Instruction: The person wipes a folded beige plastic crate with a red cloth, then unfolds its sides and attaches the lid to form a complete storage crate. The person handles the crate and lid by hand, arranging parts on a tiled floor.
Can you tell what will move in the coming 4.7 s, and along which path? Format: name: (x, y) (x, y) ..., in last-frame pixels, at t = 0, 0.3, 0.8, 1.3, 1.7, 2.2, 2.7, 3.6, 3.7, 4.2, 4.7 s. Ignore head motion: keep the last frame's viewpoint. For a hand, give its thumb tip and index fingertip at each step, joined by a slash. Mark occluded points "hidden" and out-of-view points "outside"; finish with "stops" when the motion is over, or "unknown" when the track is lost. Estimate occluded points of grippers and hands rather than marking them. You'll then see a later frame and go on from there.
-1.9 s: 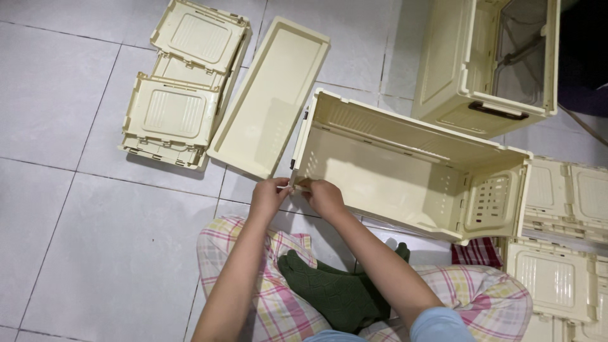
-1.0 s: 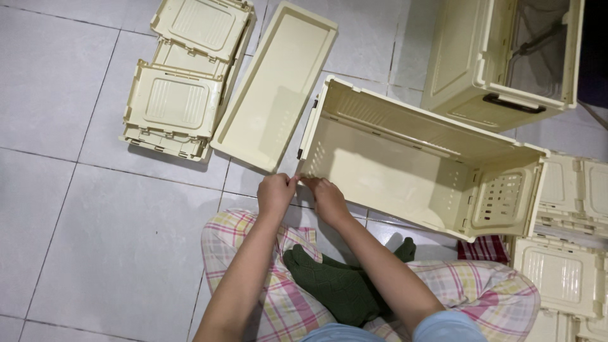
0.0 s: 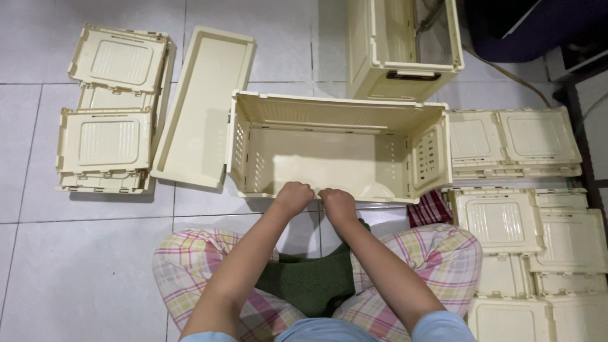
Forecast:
beige folding plastic crate with perforated ends: (337, 148) (336, 148) (340, 147) (348, 142) (355, 138) (355, 141) (334, 173) stops
beige rectangular plastic lid: (204, 106) (204, 106) (204, 106) (204, 106) (204, 106) (204, 106) (204, 106) (212, 109) (209, 107) (170, 105) (202, 90)
left hand: (302, 197)/(304, 199) (301, 196)/(302, 199) (347, 197)/(351, 194) (388, 193)/(392, 191) (403, 193)/(407, 193) (399, 196)/(410, 189) (341, 215)/(347, 201) (213, 183)/(215, 180) (209, 182)/(211, 179) (151, 166)/(156, 157) (187, 230)/(184, 209)
right hand: (326, 199)/(323, 199) (370, 197)/(366, 196) (393, 197)/(386, 196) (427, 200)/(426, 195) (421, 195)/(424, 184) (422, 196)/(422, 185) (381, 212)/(387, 212) (273, 213)/(272, 207) (274, 211)/(273, 205) (253, 206)/(249, 201) (259, 156)/(249, 139)

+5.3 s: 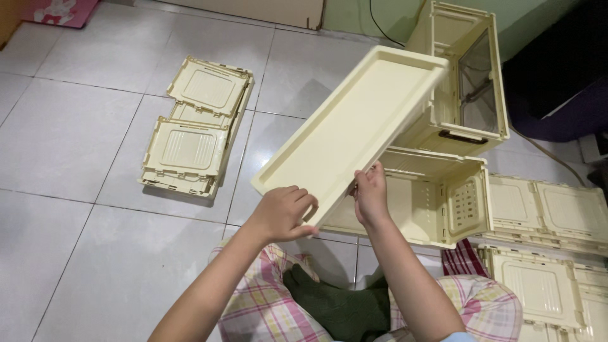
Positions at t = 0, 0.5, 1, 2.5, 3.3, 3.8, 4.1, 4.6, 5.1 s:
beige folding plastic crate with perforated ends: (404, 195) (404, 195) (404, 195) (404, 195) (404, 195) (404, 195) (404, 195) (397, 217) (402, 215)
beige rectangular plastic lid: (350, 138) (390, 139) (394, 152) (389, 163) (387, 173) (390, 172) (390, 173) (386, 182) (380, 190)
left hand: (321, 232)/(310, 208) (336, 196)/(339, 182) (337, 186)/(344, 175) (309, 157)/(302, 144) (294, 162)/(290, 155) (314, 189)/(294, 156) (299, 194)/(301, 160) (308, 172)/(300, 153) (315, 135)/(321, 119)
right hand: (356, 172)/(362, 159) (372, 190)/(385, 177) (446, 206)/(446, 177) (490, 196)/(503, 185) (498, 199)/(505, 193) (500, 200)/(509, 192) (499, 201)/(508, 190) (493, 201)/(512, 183) (488, 172)/(485, 156)

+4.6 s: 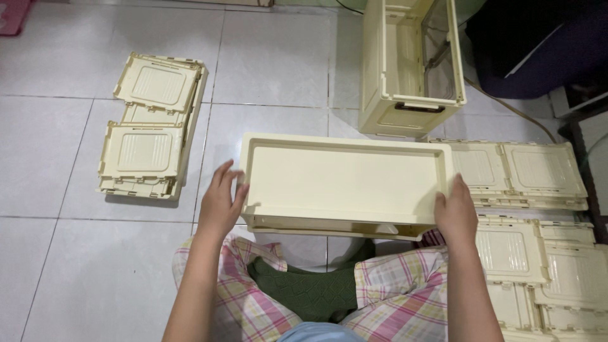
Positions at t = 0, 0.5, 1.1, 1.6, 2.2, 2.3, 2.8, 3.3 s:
beige folding plastic crate with perforated ends: (337, 226) (344, 222) (336, 226) (330, 228) (308, 232) stops
beige rectangular plastic lid: (345, 180) (345, 182) (344, 184) (348, 183) (342, 185) (342, 183) (334, 184) (330, 181)
left hand: (248, 188)/(239, 169) (256, 146)/(261, 128) (248, 169)/(236, 170) (253, 193)/(233, 175) (252, 202)/(231, 174) (250, 201)/(231, 173) (239, 190)/(225, 167) (247, 191)/(237, 175)
right hand: (441, 193)/(459, 173) (434, 164)/(431, 148) (444, 183)/(454, 185) (396, 185)/(422, 165) (257, 197)/(248, 173) (257, 196)/(246, 172) (258, 207)/(257, 182) (321, 225)/(324, 194)

